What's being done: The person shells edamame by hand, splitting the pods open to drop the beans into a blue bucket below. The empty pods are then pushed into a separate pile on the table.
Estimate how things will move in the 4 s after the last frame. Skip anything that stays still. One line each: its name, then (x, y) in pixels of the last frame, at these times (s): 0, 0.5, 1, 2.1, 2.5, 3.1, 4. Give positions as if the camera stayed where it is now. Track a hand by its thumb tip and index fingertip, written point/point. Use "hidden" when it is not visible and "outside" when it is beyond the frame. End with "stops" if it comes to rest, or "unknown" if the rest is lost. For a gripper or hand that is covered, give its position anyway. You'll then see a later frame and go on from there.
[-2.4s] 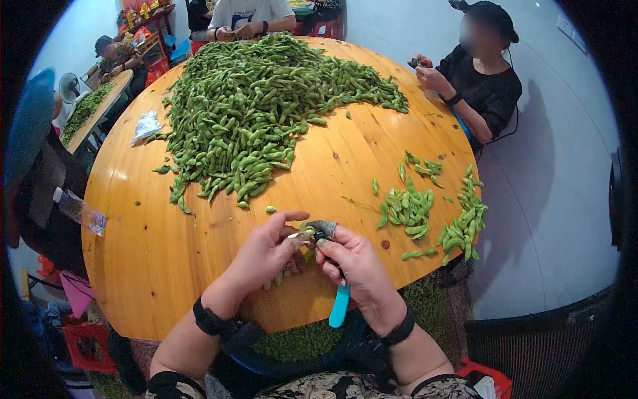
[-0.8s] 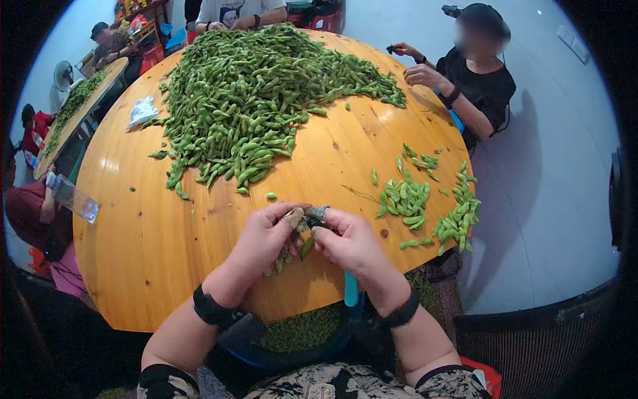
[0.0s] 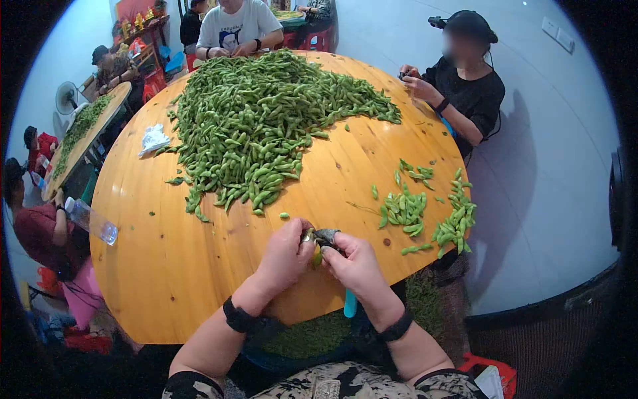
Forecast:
green edamame pod: (316, 249) (316, 252) (314, 241) (319, 241) (317, 243) (316, 236) (348, 247)
left hand: (309, 240)/(307, 230) (309, 238)/(311, 230) (305, 241)/(308, 226) (316, 239)/(318, 232) (314, 235)/(320, 232) (315, 239)/(317, 228) (278, 239)/(270, 230)
right hand: (324, 251)/(317, 244) (325, 251)/(318, 243) (324, 246)/(316, 248) (331, 247)/(326, 247) (337, 244)/(328, 240) (326, 243)/(319, 240) (360, 253)/(358, 245)

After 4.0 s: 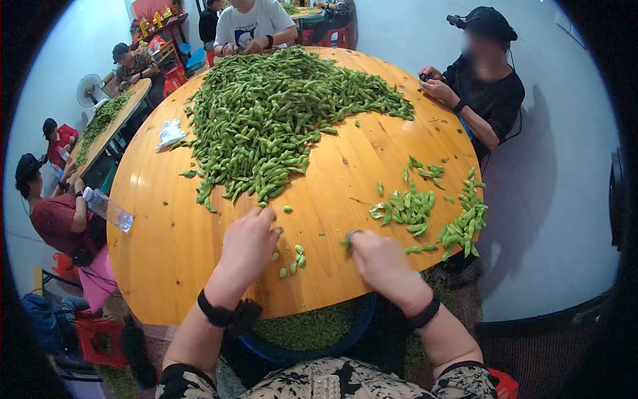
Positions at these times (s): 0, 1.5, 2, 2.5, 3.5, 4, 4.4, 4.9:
small knife with turquoise handle: hidden (351, 268) (333, 269) (333, 271) (331, 273) (359, 267) (342, 276) (343, 277)
green edamame pod: hidden (311, 227) (296, 217) (300, 229) (302, 223) (300, 226) (312, 235) (309, 238)
left hand: (276, 231)/(269, 222) (304, 226)/(310, 212) (297, 223)/(298, 211) (298, 235)/(303, 212) (296, 226)/(304, 218) (294, 223)/(297, 227) (305, 233)/(311, 229) (308, 238)/(308, 237)
right hand: (358, 249)/(357, 242) (331, 233)/(324, 225) (311, 236)/(303, 231) (311, 237)/(306, 243) (313, 232)/(307, 230) (350, 228)/(345, 220) (313, 242)/(314, 245) (317, 244)/(317, 241)

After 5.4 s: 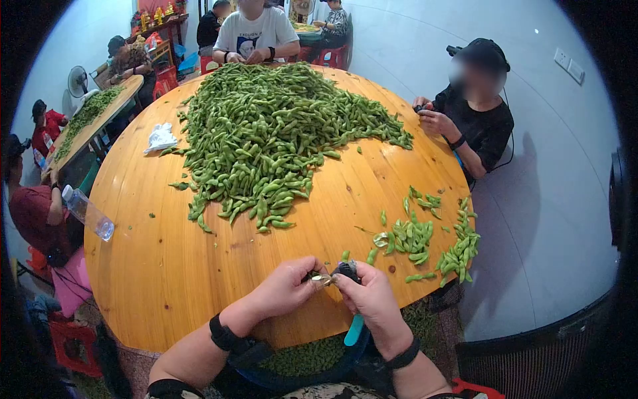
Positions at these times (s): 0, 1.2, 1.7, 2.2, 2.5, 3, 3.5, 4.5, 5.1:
small knife with turquoise handle: (358, 311) (352, 317) (384, 303) (391, 300) (364, 301) (351, 306) (348, 305) (370, 303) (394, 306)
green edamame pod: (327, 278) (325, 282) (357, 271) hidden hidden hidden hidden hidden hidden
green edamame pod: hidden hidden hidden (287, 225) (325, 250) (321, 261) (323, 258) (346, 256) hidden
left hand: (324, 282)/(323, 276) (314, 281)/(325, 276) (307, 274)/(317, 271) (281, 235)/(284, 223) (320, 258)/(325, 244) (316, 267)/(321, 252) (316, 264)/(319, 254) (305, 269)/(313, 260) (268, 235)/(270, 226)
right hand: (336, 277)/(336, 279) (336, 280)/(333, 284) (368, 268)/(364, 270) (377, 272)/(366, 263) (341, 268)/(337, 276) (330, 270)/(327, 274) (332, 267)/(326, 267) (357, 266)/(351, 260) (381, 273)/(372, 264)

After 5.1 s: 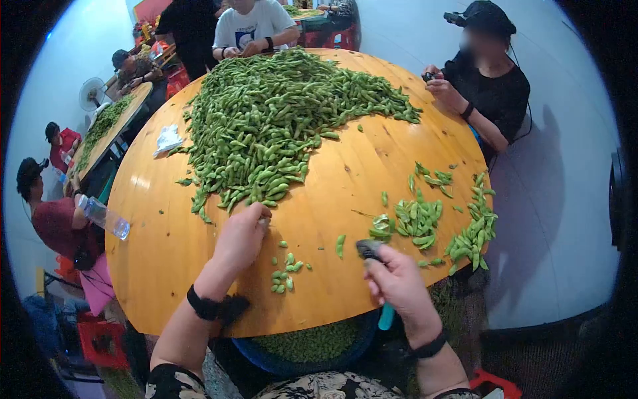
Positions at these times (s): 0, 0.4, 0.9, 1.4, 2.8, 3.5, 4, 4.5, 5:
small knife with turquoise handle: (387, 297) (346, 291) (338, 295) (334, 297) (339, 298) (342, 302) (344, 307) (395, 292) (353, 294)
green edamame pod: hidden (311, 238) (304, 241) (307, 245) (307, 245) (314, 253) (316, 257) hidden hidden
left hand: (259, 222)/(261, 213) (307, 237)/(312, 233) (299, 239)/(307, 236) (303, 241)/(311, 239) (297, 242)/(307, 241) (311, 254)/(316, 248) (311, 254)/(314, 250) (261, 218)/(263, 207) (306, 248)/(314, 236)
right hand: (371, 260)/(363, 250) (324, 254)/(315, 253) (318, 256)/(311, 254) (317, 257)/(309, 255) (321, 257)/(314, 256) (326, 264)/(318, 259) (323, 269)/(315, 265) (383, 254)/(377, 244) (327, 257)/(323, 264)

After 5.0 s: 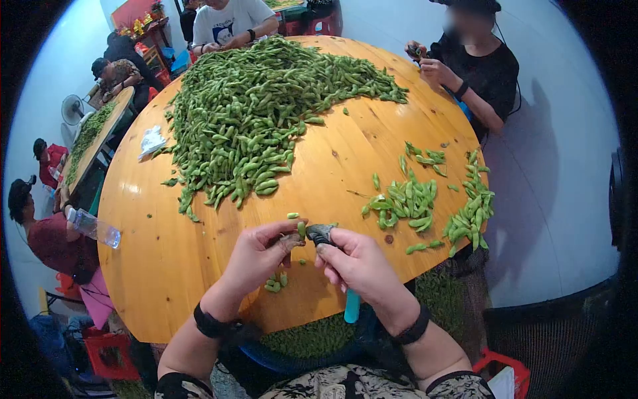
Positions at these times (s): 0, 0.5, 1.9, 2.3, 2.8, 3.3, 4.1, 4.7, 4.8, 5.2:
small knife with turquoise handle: (350, 285) (337, 293) (328, 287) (337, 287) (327, 291) (331, 294) (344, 294) stops
green edamame pod: (301, 229) (301, 241) (290, 237) (297, 230) (304, 236) (300, 236) (305, 238) (306, 244) (309, 243) (303, 246)
left hand: (297, 239)/(304, 227) (297, 253)/(303, 226) (281, 240)/(291, 234) (282, 232)/(290, 230) (288, 234)/(289, 233) (292, 249)/(295, 243) (293, 243)/(298, 240) (288, 247)/(296, 244) (289, 245)/(297, 243) (299, 250)/(301, 247)
right hand: (320, 247)/(315, 255) (310, 255)/(305, 260) (306, 245)/(296, 243) (320, 241)/(311, 237) (309, 249)/(301, 241) (311, 253)/(303, 251) (321, 254)/(311, 250) stops

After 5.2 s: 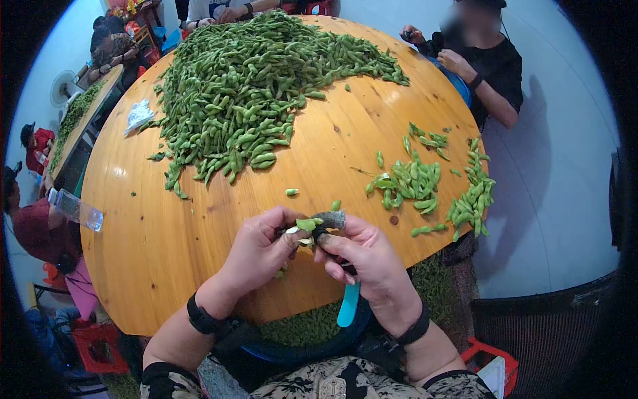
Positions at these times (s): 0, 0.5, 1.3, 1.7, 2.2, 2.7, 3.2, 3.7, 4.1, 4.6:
small knife with turquoise handle: (351, 279) (396, 260) (366, 269) (340, 270) (335, 273) (336, 268) (327, 272) (369, 268) (397, 263) (370, 266)
green edamame pod: (308, 223) (367, 205) hidden hidden hidden hidden hidden hidden hidden hidden
green edamame pod: hidden hidden (265, 176) (294, 207) (296, 216) (292, 209) (286, 207) (337, 210) (365, 202) hidden
green edamame pod: hidden hidden hidden hidden hidden hidden hidden hidden (262, 156) (305, 198)
left hand: (303, 229)/(305, 225) (284, 245)/(291, 240) (253, 180)/(253, 176) (291, 221)/(294, 197) (289, 227)/(296, 203) (282, 208)/(290, 198) (286, 213)/(290, 204) (281, 241)/(294, 233) (259, 172)/(257, 162) (297, 204)/(304, 194)
right hand: (326, 236)/(314, 226) (381, 215)/(371, 210) (341, 228)/(327, 220) (311, 224)/(305, 236) (309, 229)/(302, 231) (310, 224)/(301, 219) (302, 226)/(292, 222) (354, 220)/(344, 214) (384, 219)/(382, 230) (347, 225)/(333, 221)

